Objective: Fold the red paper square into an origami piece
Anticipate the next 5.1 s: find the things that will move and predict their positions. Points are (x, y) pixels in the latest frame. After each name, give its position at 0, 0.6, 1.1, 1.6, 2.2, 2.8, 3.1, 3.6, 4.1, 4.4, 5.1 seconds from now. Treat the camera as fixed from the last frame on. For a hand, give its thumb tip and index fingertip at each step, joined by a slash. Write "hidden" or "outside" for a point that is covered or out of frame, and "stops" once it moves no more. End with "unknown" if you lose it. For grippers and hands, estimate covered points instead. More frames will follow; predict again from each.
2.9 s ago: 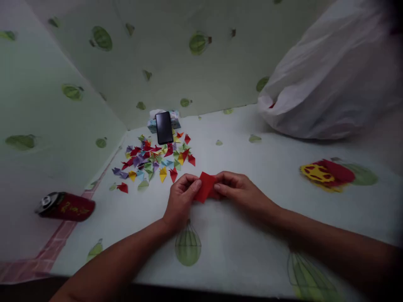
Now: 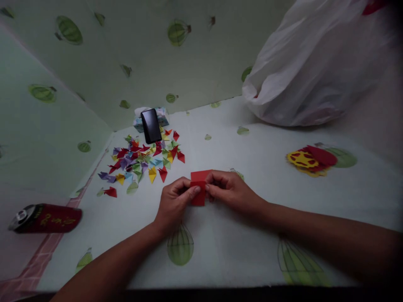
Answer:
left hand: (200, 186)/(198, 192) (200, 187)/(197, 194) (203, 188)/(198, 192) (204, 189)/(197, 194) (200, 183)/(205, 188) (202, 186)/(201, 194) (195, 179)/(193, 186) (197, 184)/(194, 187) (198, 186)/(194, 184) (195, 185)/(192, 182) (195, 188)/(194, 187)
right hand: (205, 187)/(209, 193) (205, 188)/(210, 194) (204, 188)/(211, 195) (204, 186)/(207, 195) (205, 181)/(210, 188) (205, 178)/(212, 186) (206, 176)/(212, 181) (203, 180)/(207, 182) (204, 187)/(206, 182) (206, 185)/(204, 180) (207, 185)/(206, 186)

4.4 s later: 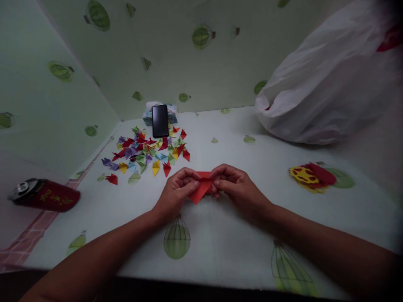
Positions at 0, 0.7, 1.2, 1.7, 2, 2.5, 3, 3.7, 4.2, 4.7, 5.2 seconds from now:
left hand: (200, 182)/(198, 179) (201, 185)/(199, 184) (208, 187)/(202, 184) (197, 178)/(192, 177) (202, 183)/(196, 182) (205, 181)/(200, 182) (207, 184)/(201, 188) (200, 180)/(195, 186) (206, 185)/(204, 187) (207, 185)/(203, 189) (204, 188)/(197, 194)
right hand: (212, 183)/(211, 179) (213, 183)/(212, 184) (212, 184)/(211, 188) (216, 188)/(213, 182) (209, 182)/(208, 177) (210, 182)/(212, 181) (210, 178)/(215, 182) (207, 185)/(211, 188) (209, 181)/(216, 187) (208, 182)/(215, 188) (208, 181)/(214, 193)

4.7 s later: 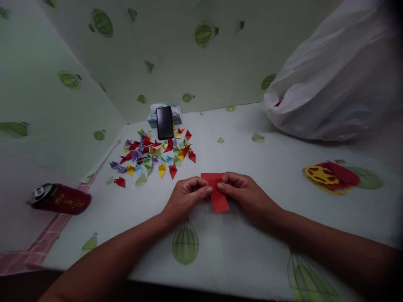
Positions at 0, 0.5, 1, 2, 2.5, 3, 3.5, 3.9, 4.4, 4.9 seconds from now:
left hand: (214, 188)/(211, 192) (211, 191)/(204, 197) (213, 189)/(206, 194) (212, 188)/(207, 192) (215, 190)/(210, 192) (214, 188)/(208, 188) (211, 189)/(208, 187) (208, 188)/(207, 188) (211, 186)/(207, 185) (211, 186)/(206, 185)
right hand: (215, 185)/(223, 191) (215, 184)/(222, 196) (216, 186)/(221, 193) (215, 187)/(224, 195) (216, 187)/(221, 189) (218, 191)/(218, 187) (220, 189)/(221, 187) (221, 189)/(221, 190) (220, 192)/(218, 191) (218, 181)/(221, 194)

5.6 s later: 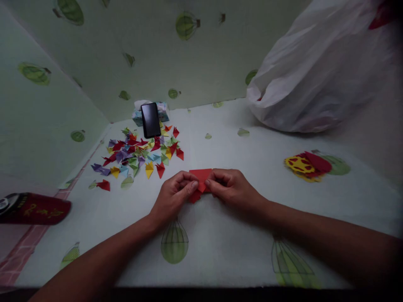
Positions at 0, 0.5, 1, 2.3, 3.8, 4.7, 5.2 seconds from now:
left hand: (200, 182)/(198, 184) (203, 188)/(198, 197) (204, 188)/(201, 199) (199, 181)/(196, 190) (203, 186)/(197, 192) (202, 191)/(201, 196) (200, 185)/(196, 192)
right hand: (206, 182)/(213, 193) (207, 187)/(217, 196) (200, 188)/(213, 198) (204, 181)/(209, 186) (200, 188)/(209, 196) (198, 186)/(211, 198) (203, 184)/(212, 193)

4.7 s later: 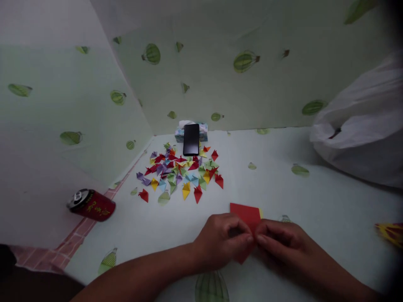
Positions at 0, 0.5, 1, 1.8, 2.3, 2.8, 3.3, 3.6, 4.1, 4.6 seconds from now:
red origami paper: (246, 226) (246, 225) (251, 229) (254, 231) (249, 226) stops
left hand: (252, 237)/(250, 244) (253, 231)/(244, 236) (252, 228)/(253, 218) (259, 236)/(251, 242) (253, 231)/(247, 233) (251, 227)/(247, 233) (245, 219)/(238, 226) (246, 223)/(240, 228) stops
right hand: (251, 233)/(265, 251) (255, 229)/(265, 244) (263, 221)/(269, 231) (256, 232)/(258, 236) (261, 235)/(251, 235) (263, 236)/(254, 236) (260, 225)/(256, 230) (257, 225)/(261, 235) (258, 222)/(265, 239) (259, 229)/(262, 234)

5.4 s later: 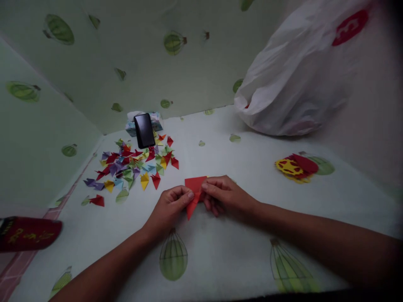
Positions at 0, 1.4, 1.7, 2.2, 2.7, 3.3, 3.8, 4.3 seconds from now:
left hand: (196, 192)/(193, 202) (198, 195)/(195, 204) (199, 196)/(198, 205) (197, 194)/(191, 201) (196, 194)/(192, 201) (188, 185)/(185, 196) (193, 188)/(191, 195) (193, 189)/(193, 196)
right hand: (199, 186)/(205, 201) (200, 185)/(211, 198) (195, 198)/(208, 206) (195, 192)/(205, 201) (194, 198)/(200, 203) (198, 186)/(207, 197) (194, 198)/(202, 203) (194, 199)/(200, 204)

